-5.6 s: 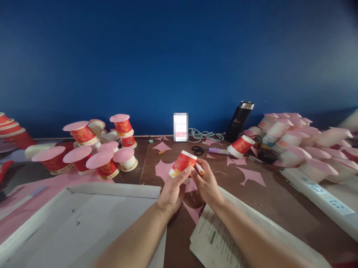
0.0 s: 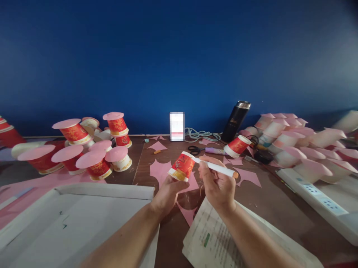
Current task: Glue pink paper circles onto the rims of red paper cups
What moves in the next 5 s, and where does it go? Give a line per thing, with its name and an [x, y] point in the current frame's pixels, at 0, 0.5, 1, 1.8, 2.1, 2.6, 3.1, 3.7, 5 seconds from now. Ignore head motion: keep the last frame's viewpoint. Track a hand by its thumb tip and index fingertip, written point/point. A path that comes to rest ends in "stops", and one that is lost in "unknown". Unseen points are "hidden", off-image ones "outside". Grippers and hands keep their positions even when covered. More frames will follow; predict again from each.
left hand: [190, 183]/[191, 169] [192, 180]/[193, 164] [192, 180]/[192, 163] [189, 179]/[189, 161] [187, 178]/[186, 163] [185, 177]/[185, 168] stops
right hand: [202, 165]/[201, 159] [203, 165]/[200, 160] [200, 164]/[198, 160] [200, 164]/[197, 161] stops

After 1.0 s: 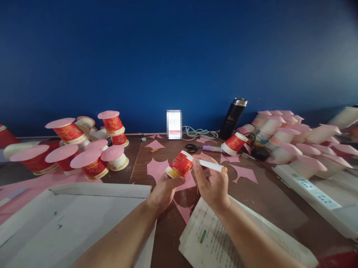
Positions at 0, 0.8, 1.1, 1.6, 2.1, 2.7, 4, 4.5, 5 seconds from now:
white glue pen with orange end: [209, 165] [209, 165] [208, 164] [208, 165] [207, 165] [207, 165] [205, 165] [203, 167] [202, 169]
left hand: [188, 178]/[188, 160] [185, 177]/[185, 159] [183, 176]/[182, 161] [181, 175]/[181, 166] [180, 175]/[180, 166] [180, 175]/[180, 166] [179, 175]/[180, 165] [179, 175]/[180, 165] [180, 178]/[181, 168]
right hand: [196, 162]/[194, 158] [196, 162]/[193, 159] [196, 162]/[193, 160] [195, 162]/[193, 160] [195, 163]/[192, 160] [195, 163]/[192, 160] [193, 165]/[191, 161] [192, 166]/[189, 164] [190, 169]/[188, 162]

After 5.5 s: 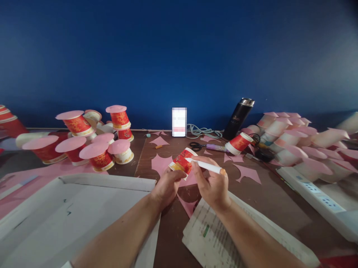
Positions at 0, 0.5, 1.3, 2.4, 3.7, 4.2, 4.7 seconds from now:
white glue pen with orange end: [206, 165] [208, 165] [217, 163] [213, 159] [213, 168] stops
left hand: [187, 175]/[189, 163] [184, 172]/[185, 163] [180, 170]/[179, 164] [190, 167]/[189, 160] [186, 166]/[184, 158] stops
right hand: [195, 164]/[192, 159] [196, 164]/[194, 159] [209, 157]/[205, 149] [206, 152]/[206, 144] [201, 163]/[197, 157] stops

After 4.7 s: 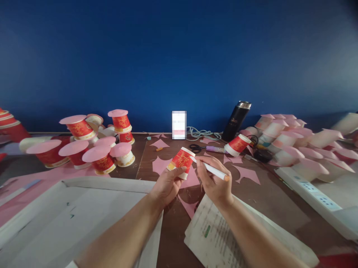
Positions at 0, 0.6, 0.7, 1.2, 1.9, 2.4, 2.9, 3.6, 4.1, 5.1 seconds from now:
left hand: [186, 167]/[183, 160] [186, 167]/[182, 159] [186, 167]/[183, 159] [186, 167]/[183, 160] [185, 167]/[182, 159] [185, 167]/[181, 158] [185, 168]/[182, 159] [183, 165]/[182, 161] [180, 164]/[179, 162] [178, 163]/[177, 160]
right hand: [200, 163]/[196, 158] [200, 163]/[197, 158] [200, 163]/[196, 158] [199, 165]/[194, 160] [196, 166]/[191, 164] [203, 162]/[200, 157] [201, 163]/[198, 158] stops

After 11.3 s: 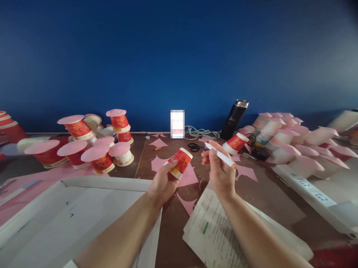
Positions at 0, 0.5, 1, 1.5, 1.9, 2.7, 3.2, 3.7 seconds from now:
white glue pen with orange end: [220, 155] [205, 166] [205, 166] [204, 165] [204, 165] [209, 165] [207, 164] [206, 166]
right hand: [212, 152]/[210, 142] [194, 165]/[191, 159] [194, 164]/[190, 159] [194, 163]/[190, 160] [194, 163]/[190, 161] [197, 161]/[193, 157] [196, 162]/[193, 156] [195, 164]/[191, 159]

